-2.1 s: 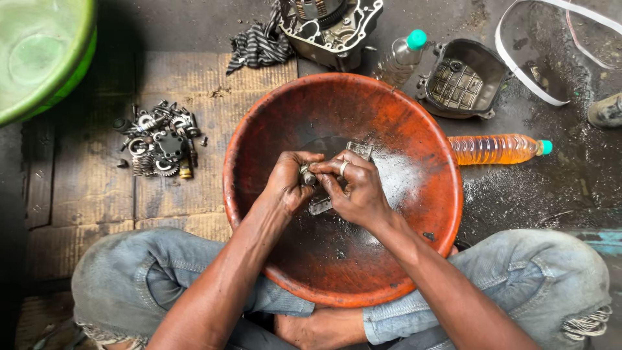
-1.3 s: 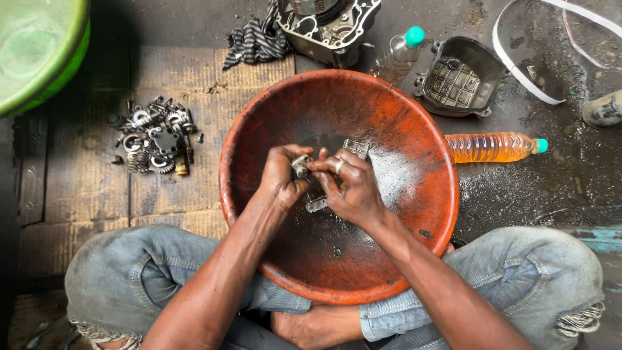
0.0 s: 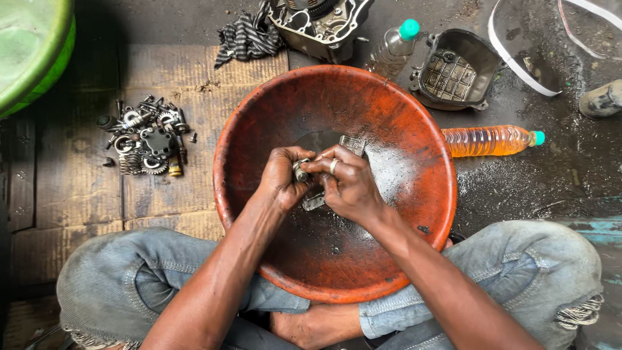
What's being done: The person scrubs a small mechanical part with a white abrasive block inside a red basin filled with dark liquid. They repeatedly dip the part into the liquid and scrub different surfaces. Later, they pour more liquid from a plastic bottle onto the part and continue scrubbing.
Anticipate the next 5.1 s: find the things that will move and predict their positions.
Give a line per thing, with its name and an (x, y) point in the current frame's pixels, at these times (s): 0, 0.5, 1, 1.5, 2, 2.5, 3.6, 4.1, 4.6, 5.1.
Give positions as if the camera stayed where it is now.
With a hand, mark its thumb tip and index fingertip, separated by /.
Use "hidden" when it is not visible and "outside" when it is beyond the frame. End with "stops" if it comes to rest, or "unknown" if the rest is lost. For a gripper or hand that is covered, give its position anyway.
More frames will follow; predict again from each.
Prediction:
small metal engine part: (302, 170) (295, 161) (300, 174) (293, 173) (292, 168) (288, 169) (301, 165) (306, 163) stops
white scrubbing block: (353, 145) (353, 145) (353, 145) (353, 145) (353, 145) (353, 145) (343, 159) (326, 176) (333, 168) (357, 139)
left hand: (306, 153)/(308, 154) (290, 141)/(296, 144) (293, 152)/(301, 156) (288, 148)/(289, 155) (287, 150)/(294, 156) (284, 151)/(289, 156) (288, 146)/(304, 157) (296, 146)/(313, 153) (297, 151)/(320, 158) (296, 139)/(310, 154)
right hand: (331, 173)/(310, 168) (320, 169)/(316, 155) (307, 168)/(303, 163) (302, 174)/(298, 167) (304, 177)/(299, 166) (306, 183)/(301, 177) (334, 168)/(350, 152) (315, 164)/(338, 142) (322, 165)/(339, 153) (355, 147)/(369, 134)

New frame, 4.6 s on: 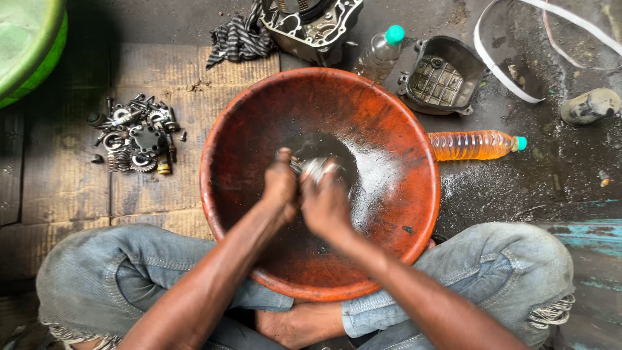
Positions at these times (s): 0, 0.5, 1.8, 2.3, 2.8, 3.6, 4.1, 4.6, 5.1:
small metal engine part: (295, 165) (295, 165) (297, 161) (298, 165) (301, 166) (301, 166) (304, 170) (310, 180) (310, 177)
white scrubbing block: (319, 169) (343, 141) hidden hidden hidden hidden hidden hidden hidden
flat metal scraper blade: (299, 206) (299, 206) (342, 146) (328, 140) (326, 136) (324, 131) (329, 134) (338, 146) (333, 147)
left hand: (285, 152)/(308, 159) (284, 140)/(297, 155) (320, 173)/(312, 161) (319, 179)/(308, 161) (309, 177)/(309, 162) (312, 180)/(309, 164) (313, 186)/(319, 162) (313, 186)/(315, 165) (320, 184)/(318, 160)
right hand: (309, 166)/(326, 155) (342, 149)/(356, 137) (335, 156)/(338, 141) (319, 155)/(319, 148) (313, 161)/(310, 161) (312, 160)/(311, 165) (318, 164)/(315, 160) (323, 167)/(320, 158) (317, 176)/(314, 169)

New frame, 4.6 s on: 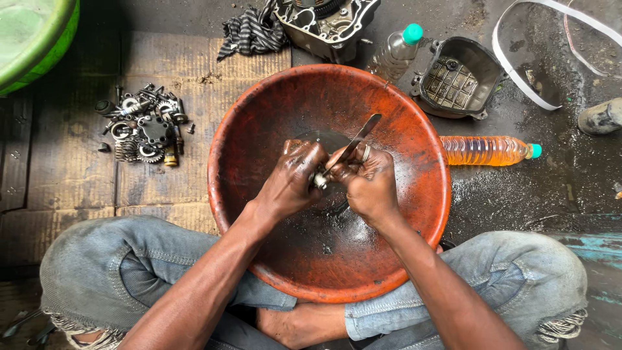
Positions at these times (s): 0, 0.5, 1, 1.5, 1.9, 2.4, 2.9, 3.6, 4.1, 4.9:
small metal engine part: (319, 178) (319, 175) (315, 174) (317, 180) (321, 181) (315, 180) (316, 178) (315, 161) (314, 160) (315, 165)
flat metal scraper blade: (352, 144) (346, 143) (348, 141) (347, 137) (347, 142) (349, 141) (347, 133) (352, 134) (353, 129) (344, 133)
left hand: (320, 184)/(324, 163) (328, 182)/(328, 158) (317, 181)/(322, 153) (318, 184)/(325, 162) (317, 188)/(323, 165) (322, 185)/(323, 166) (322, 188)/(326, 161) (332, 179)/(328, 148) (331, 172)/(327, 163) (327, 175)/(331, 163)
right hand: (332, 165)/(329, 156) (326, 174)/(323, 167) (328, 164)/(327, 161) (334, 166)/(326, 159) (332, 166)/(326, 163) (335, 166)/(327, 157) (333, 159)/(328, 158) (337, 155)/(332, 155) (337, 153)/(334, 153) (327, 156)/(328, 156)

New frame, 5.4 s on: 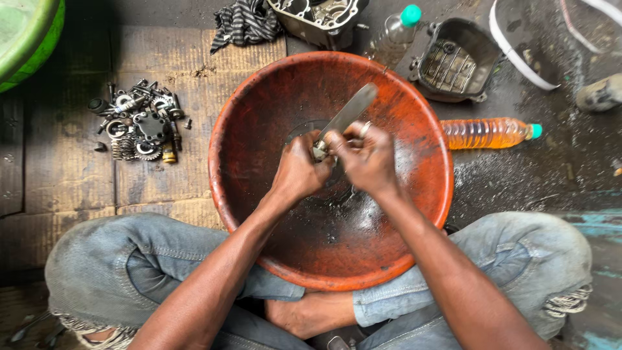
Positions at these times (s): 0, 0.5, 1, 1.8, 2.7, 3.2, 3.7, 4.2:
small metal engine part: (319, 152) (314, 154) (315, 150) (311, 148) (311, 161) stops
flat metal scraper blade: (347, 114) (338, 123) (335, 117) (344, 128) (336, 123) (332, 130) (335, 127) (332, 146)
left hand: (328, 161)/(325, 150) (326, 159)/(326, 145) (329, 155)/(333, 149) (326, 164)/(326, 149) (312, 133)/(323, 148) (309, 139)/(323, 151) (305, 135)/(318, 154) (307, 140)/(319, 150)
right hand: (329, 144)/(330, 147) (329, 144)/(329, 144) (327, 147)/(326, 144) (327, 148)/(325, 142) (324, 148)/(323, 144) (324, 156)/(321, 151) (320, 148)/(316, 143) (331, 163)/(318, 160)

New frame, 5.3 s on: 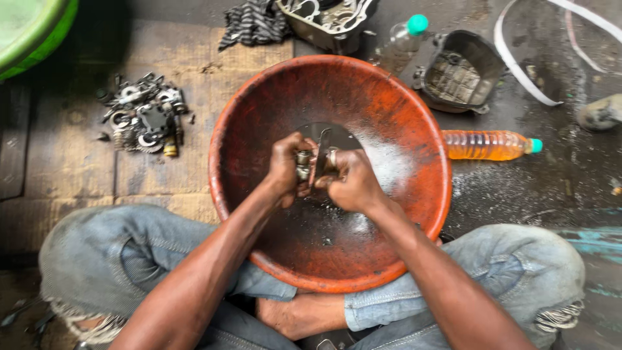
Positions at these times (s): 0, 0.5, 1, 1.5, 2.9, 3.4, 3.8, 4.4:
small metal engine part: (303, 165) (287, 150) (292, 156) (291, 153) (295, 151) (295, 148) (305, 153) (296, 154)
flat metal scraper blade: (319, 157) (334, 140) (324, 166) (313, 165) (314, 156) (319, 157) stops
left hand: (305, 143)/(316, 150) (286, 131)/(295, 139) (293, 135)/(294, 140) (284, 134)/(288, 135) (291, 136)/(305, 139) (292, 131)/(306, 142) (304, 134)/(314, 148) (301, 137)/(296, 139)
right hand: (315, 176)/(313, 170) (353, 168)/(329, 156) (316, 172)/(314, 153) (302, 166)/(305, 152) (307, 161)/(307, 148) (306, 158)/(306, 144) (330, 168)/(331, 156) (313, 166)/(314, 152)

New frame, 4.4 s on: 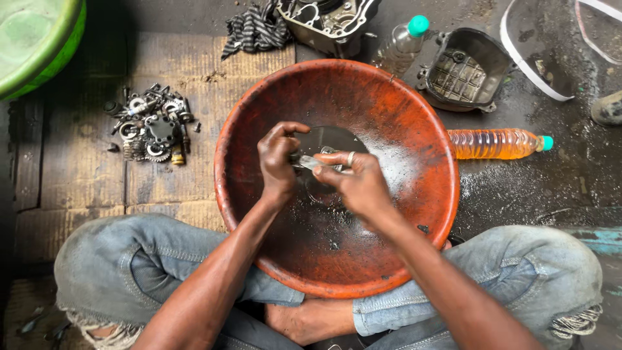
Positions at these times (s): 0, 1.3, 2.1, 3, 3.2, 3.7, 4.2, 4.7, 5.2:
flat metal scraper blade: (320, 166) (312, 166) (317, 161) (330, 177) (333, 178) (336, 158) (330, 168) (328, 175) (325, 166)
left hand: (299, 143)/(295, 145) (290, 144)/(295, 143) (290, 137)/(290, 128) (293, 141)/(284, 127) (289, 137)/(282, 125) (300, 146)/(312, 131) (300, 142)/(297, 124) (297, 140)/(283, 125) (287, 141)/(276, 125)
right hand: (313, 171)/(314, 157) (309, 173)/(307, 161) (314, 166)/(312, 154) (321, 166)/(319, 150) (319, 173)/(318, 159) (330, 161)/(326, 149) (324, 167)/(326, 156) (318, 170)/(320, 159) (323, 163)/(324, 152)

